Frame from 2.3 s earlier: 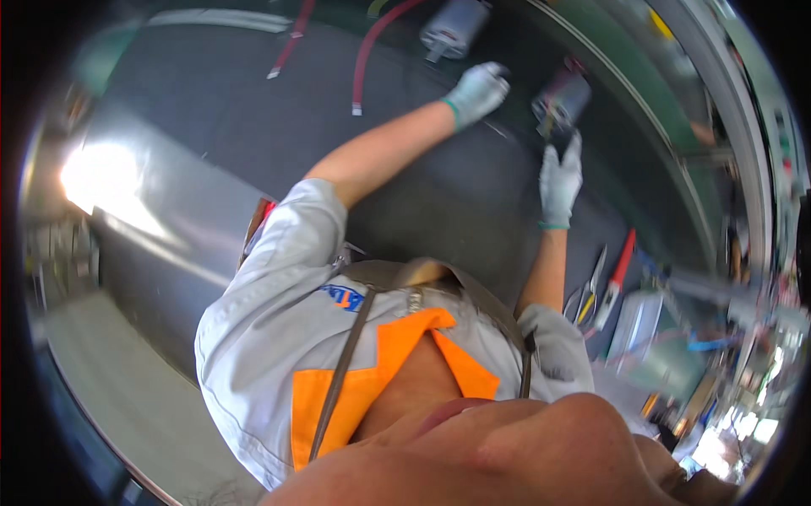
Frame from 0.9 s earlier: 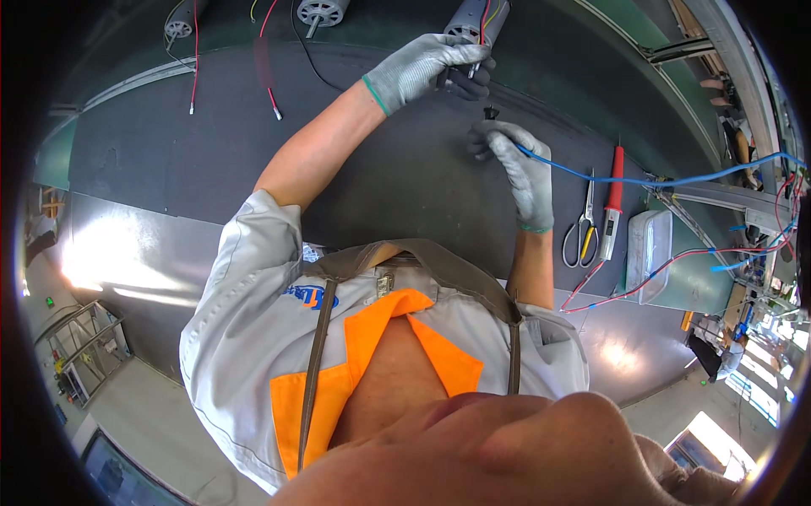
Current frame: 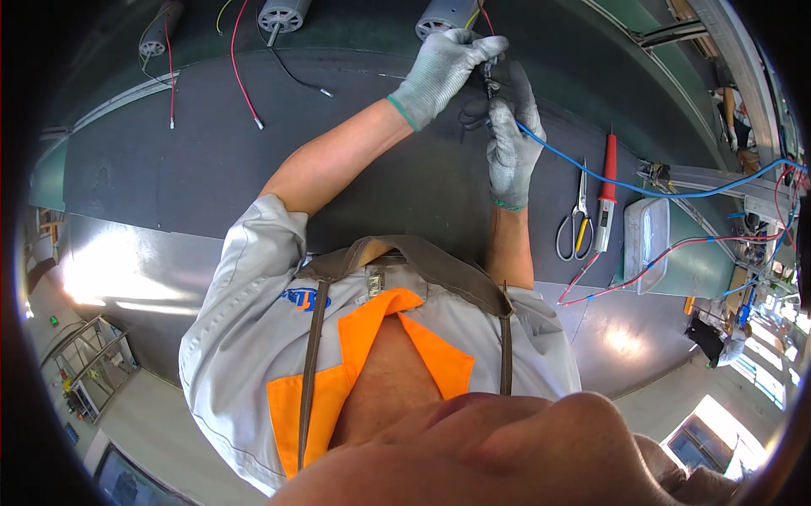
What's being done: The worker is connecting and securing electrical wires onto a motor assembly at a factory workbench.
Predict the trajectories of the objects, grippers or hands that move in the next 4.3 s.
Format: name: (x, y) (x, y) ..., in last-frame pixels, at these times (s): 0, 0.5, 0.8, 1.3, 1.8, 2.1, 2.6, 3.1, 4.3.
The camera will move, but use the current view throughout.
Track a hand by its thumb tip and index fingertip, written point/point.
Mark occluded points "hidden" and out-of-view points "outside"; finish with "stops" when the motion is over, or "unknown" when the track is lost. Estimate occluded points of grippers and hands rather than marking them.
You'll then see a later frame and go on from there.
grey cylindrical motor with wires: (449, 15) (445, 22) (371, 7) (371, 7) (371, 7) (414, 3) (403, 5) (394, 4) (419, 13)
test clip with blue lead: (492, 89) (493, 112) (495, 113) (499, 114) (502, 116) (510, 127) (506, 122) (503, 117) hidden
left hand: (503, 45)/(500, 51) (499, 83)/(498, 94) (171, 14)/outside (180, 29)/(168, 14) (372, 20)/(356, 4) (449, 58)/(393, 2) (392, 32)/(390, 20) (453, 63)/(452, 66) unknown
right hand: (497, 102)/(513, 68) (501, 130)/(520, 95) (450, 54)/(464, 24) (476, 79)/(487, 48) (515, 131)/(523, 98) (520, 139)/(526, 104) (520, 135)/(528, 100) (518, 133)/(508, 105) (495, 114)/(494, 92)

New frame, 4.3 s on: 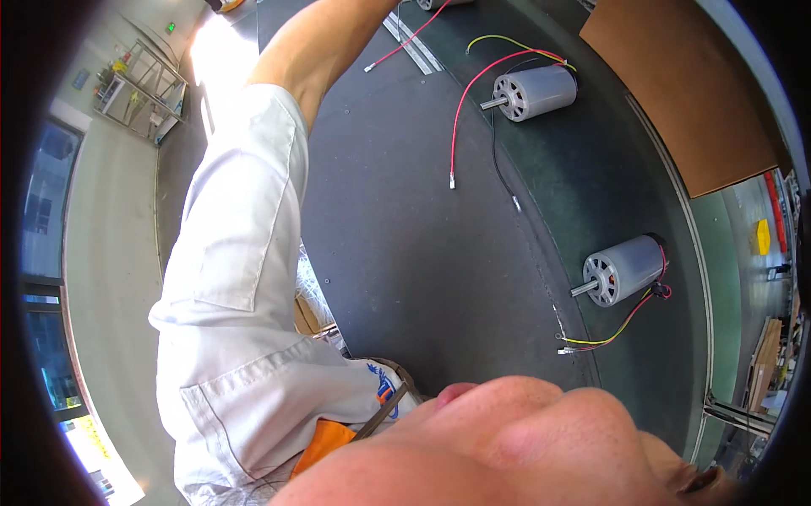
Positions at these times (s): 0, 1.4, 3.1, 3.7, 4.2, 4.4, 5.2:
grey cylindrical motor with wires: (623, 269) (616, 204) (570, 185) (567, 192) (560, 167) stops
test clip with blue lead: hidden (585, 439) (601, 401) (596, 382) (603, 376) (599, 377) (618, 344)
red and grey test probe: outside outside outside outside outside outside (575, 487)
left hand: outside (600, 322)/(602, 296) (598, 329)/(593, 329) (608, 346)/(607, 350) (618, 358)/(616, 361) (614, 358)/(611, 363) (613, 354)/(626, 348)
right hand: (581, 396)/(597, 377) (584, 463)/(618, 427) (601, 426)/(624, 393) (597, 397)/(618, 371) (605, 395)/(624, 371) (601, 391)/(622, 368) (555, 494)/(574, 493)

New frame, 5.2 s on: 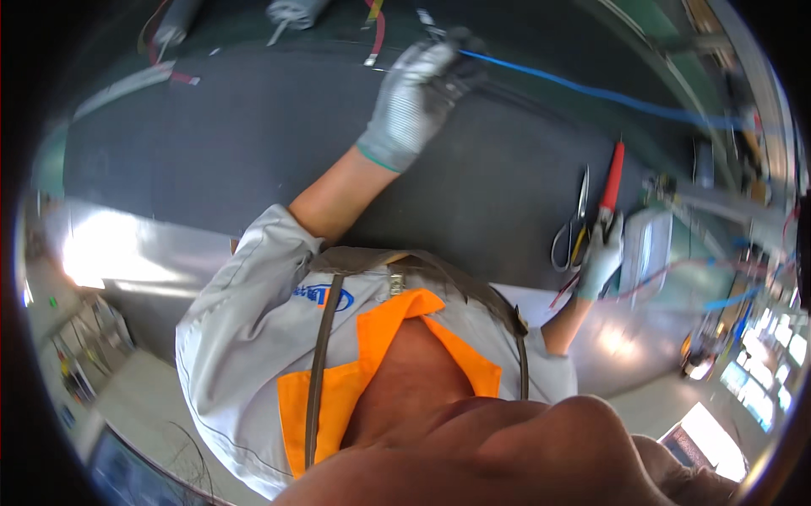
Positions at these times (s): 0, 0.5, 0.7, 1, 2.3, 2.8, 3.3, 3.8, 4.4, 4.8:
grey cylindrical motor with wires: (298, 10) (298, 10) (298, 10) (298, 10) outside outside (165, 32) stops
test clip with blue lead: (438, 35) outside outside (365, 2) hidden hidden hidden hidden hidden hidden
red and grey test probe: (610, 202) (352, 50) (328, 61) (338, 61) (494, 82) stops
left hand: (440, 46)/(457, 33) (385, 8)/outside outside (372, 12)/outside (272, 21)/outside (261, 36)/(244, 8) (255, 96)/(231, 54) (215, 110)/(204, 77) (291, 131)/(299, 103) (301, 124)/(308, 101)
right hand: (599, 224)/(616, 210) (428, 80)/(422, 68) (413, 42)/(404, 19) (442, 96)/(435, 69) (385, 140)/(376, 123) (380, 126)/(377, 109) (372, 97)/(378, 80) (367, 80)/(374, 62) (377, 80)/(383, 62) (393, 91)/(399, 72)

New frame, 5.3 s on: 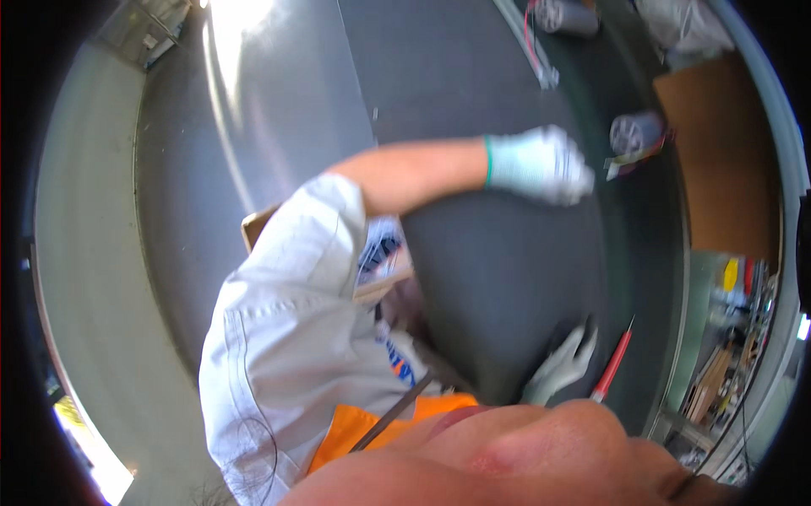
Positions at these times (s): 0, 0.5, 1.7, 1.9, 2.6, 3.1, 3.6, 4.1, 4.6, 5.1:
left hand: (572, 195)/(570, 185) (366, 69)/(378, 37) (616, 335)/(630, 332) (610, 338)/(621, 334) (607, 354)/(619, 347) (604, 356)/(618, 347) (606, 355)/(615, 349) (604, 354)/(615, 348) (604, 353)/(617, 347) (599, 316)/(615, 310)
right hand: (583, 329)/(594, 318) (592, 305)/(602, 288) (579, 309)/(587, 296) (578, 317)/(587, 306) (573, 333)/(575, 329) (570, 336)/(572, 332) (569, 335)/(573, 332) (570, 332)/(571, 332) (571, 332)/(573, 331) (561, 303)/(564, 299)

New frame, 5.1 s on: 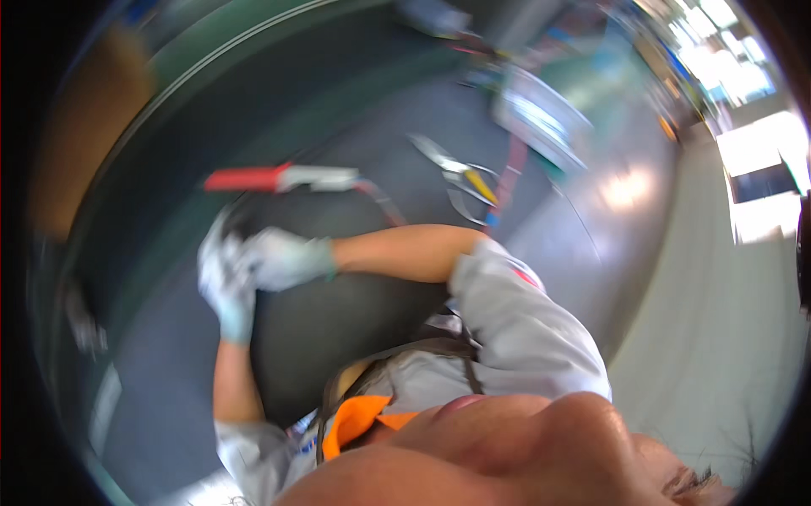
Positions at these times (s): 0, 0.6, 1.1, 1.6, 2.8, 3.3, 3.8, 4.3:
red and grey test probe: (281, 178) (281, 178) (281, 178) (281, 178) (281, 178) (363, 74) (484, 79) (492, 102)
left hand: (234, 241)/(225, 214) (261, 231)/(255, 205) (255, 223)/(245, 198) (267, 223)/(265, 200) (282, 228)/(280, 211) (294, 219)/(287, 204) (338, 237)/(330, 206) (468, 222)/(472, 189)
right hand: (249, 281)/(245, 278) (299, 163)/(284, 158) (276, 150)/(272, 145) (272, 146)/(261, 143) (256, 178)/(247, 169) (374, 89)/(364, 66) (487, 85)/(482, 58) (451, 14)/(455, 6)

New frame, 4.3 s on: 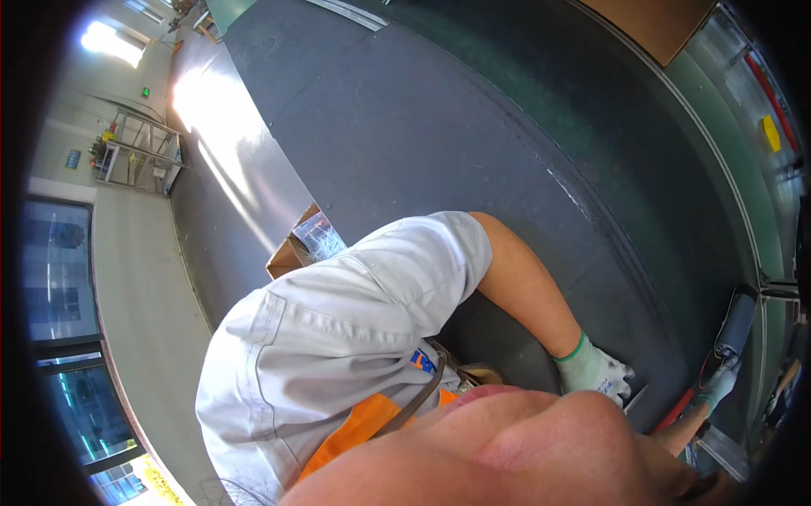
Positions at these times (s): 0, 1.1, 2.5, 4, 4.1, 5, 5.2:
grey cylindrical motor with wires: (736, 325) (511, 298) (485, 288) (474, 250) (474, 252) (468, 249) (471, 257)
left hand: (576, 423)/(603, 422) (569, 285)/(590, 254) (480, 221)/(491, 226) (528, 227)/(521, 226) (531, 229)/(524, 228) (525, 229)/(507, 222) (528, 244)/(485, 228)
right hand: (734, 358)/(740, 359) (484, 347)/(505, 317) (538, 280)/(561, 243) outside outside/(640, 503) (666, 481)/(671, 477) (664, 485)/(672, 482)

